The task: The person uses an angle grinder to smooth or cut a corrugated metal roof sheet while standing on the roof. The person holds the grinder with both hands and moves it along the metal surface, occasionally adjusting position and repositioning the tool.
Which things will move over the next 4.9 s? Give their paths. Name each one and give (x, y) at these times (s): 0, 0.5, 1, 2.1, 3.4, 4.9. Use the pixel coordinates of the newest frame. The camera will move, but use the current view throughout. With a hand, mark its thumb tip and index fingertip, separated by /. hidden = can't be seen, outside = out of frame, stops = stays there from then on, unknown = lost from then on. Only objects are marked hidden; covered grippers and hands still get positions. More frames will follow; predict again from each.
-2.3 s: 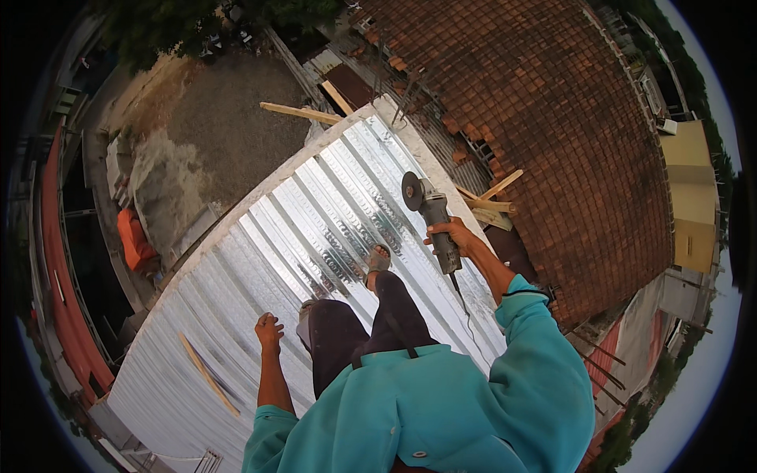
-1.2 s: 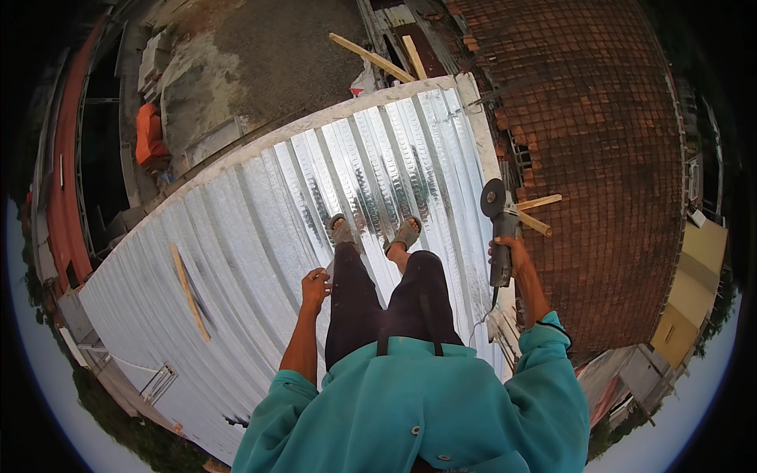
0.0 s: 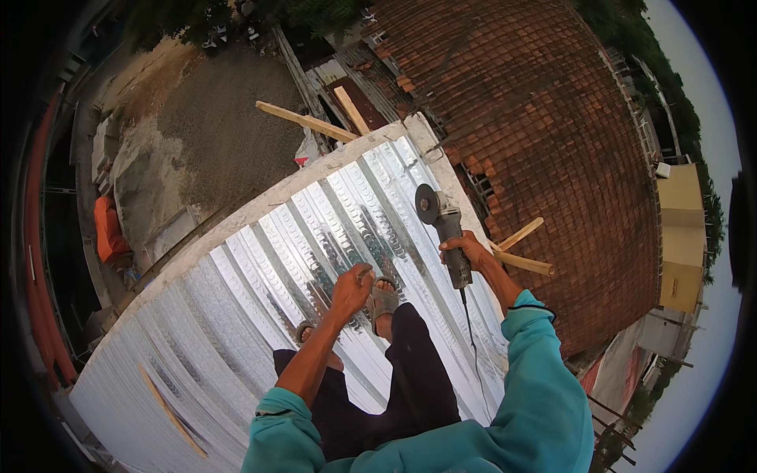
grey corded angle grinder: (446, 231) (419, 179) (395, 154) (420, 184) (416, 153) (410, 147)
left hand: (372, 275)/(369, 268) (429, 245)/(423, 238) (386, 229)/(383, 242) (420, 226)/(417, 212) (359, 249)/(335, 224) unknown
right hand: (444, 246)/(444, 242) (412, 187)/(411, 188) (377, 151)/(381, 152) (414, 188)/(413, 191) (411, 158)/(414, 160) (404, 151)/(406, 152)

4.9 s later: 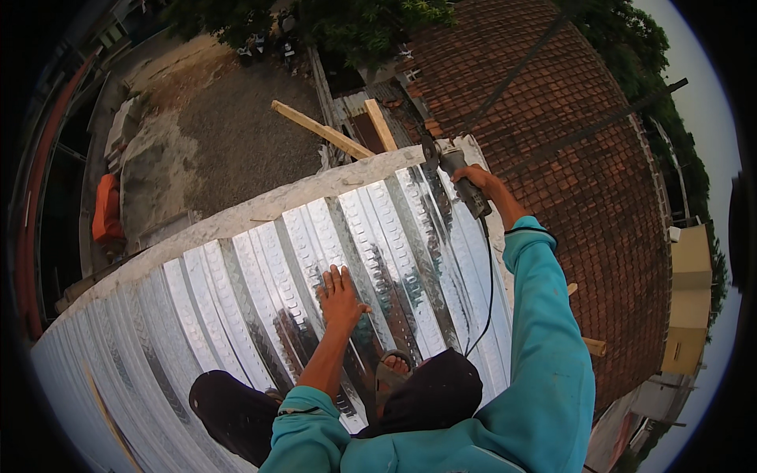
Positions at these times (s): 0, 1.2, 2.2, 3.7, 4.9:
grey corded angle grinder: (460, 175) (460, 172) (462, 176) (468, 190) (471, 198)
right hand: (452, 178)/(453, 181) (454, 179)/(454, 181) (458, 183)/(458, 185) (463, 198)/(464, 200) (467, 207)/(468, 208)

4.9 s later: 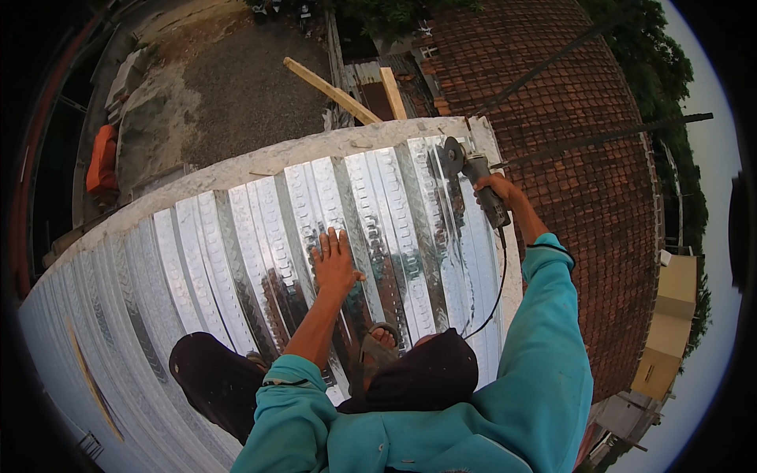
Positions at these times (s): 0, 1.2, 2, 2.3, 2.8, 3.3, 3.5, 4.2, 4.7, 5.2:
grey corded angle grinder: (480, 179) (483, 188) (483, 194) (483, 194) (501, 204) (514, 211) (501, 201) (485, 200) stops
right hand: (475, 187)/(476, 189) (479, 198)/(479, 200) (479, 203)/(479, 205) (478, 202)/(479, 204) (497, 218)/(495, 216) (511, 223)/(507, 222) (496, 210)/(494, 213) (481, 207)/(481, 210) stops

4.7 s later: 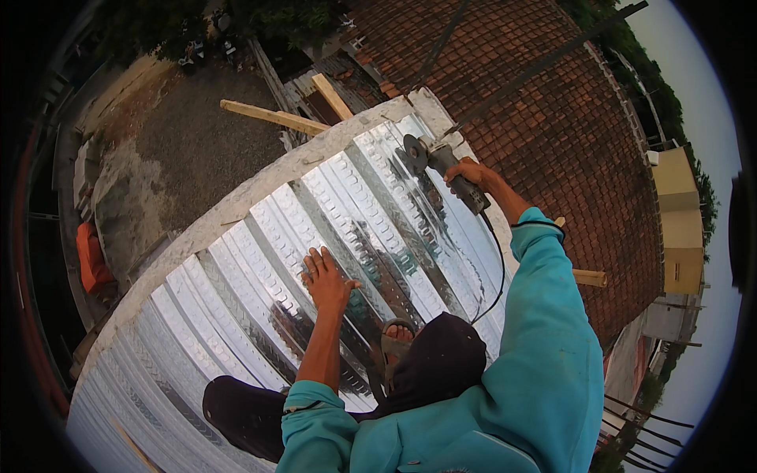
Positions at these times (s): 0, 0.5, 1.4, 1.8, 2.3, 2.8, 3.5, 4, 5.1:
grey corded angle grinder: (450, 169) (447, 167) (450, 170) (481, 203) (486, 219) (490, 222) (491, 208) (468, 201) (442, 190)
right hand: (446, 178)/(448, 181) (444, 175)/(446, 178) (447, 179)/(449, 179) (481, 210)/(474, 212) (489, 218)/(475, 223) (493, 217)/(477, 219) (493, 197)/(478, 202) (466, 191)/(458, 195) (441, 181)/(430, 185)

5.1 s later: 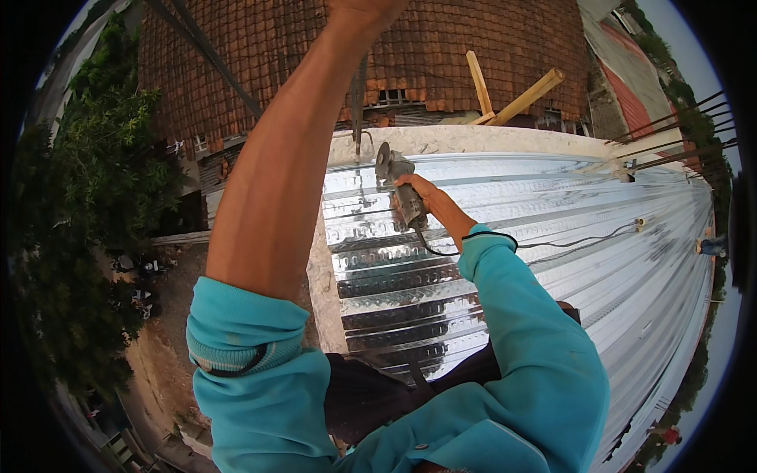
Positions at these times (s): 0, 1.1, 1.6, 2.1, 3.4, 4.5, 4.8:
grey corded angle grinder: (403, 184) (400, 178) (401, 176) (400, 175) (404, 182) (409, 200) (410, 195)

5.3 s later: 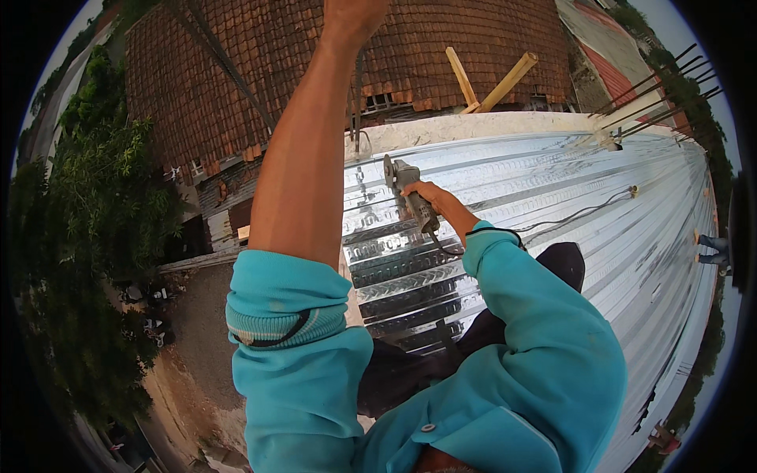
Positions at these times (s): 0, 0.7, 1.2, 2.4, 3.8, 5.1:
right hand: (404, 193)/(405, 197) (399, 196)/(401, 199) (398, 198)/(402, 201) (399, 200)/(402, 202) (393, 189)/(399, 195) (395, 180)/(393, 186)

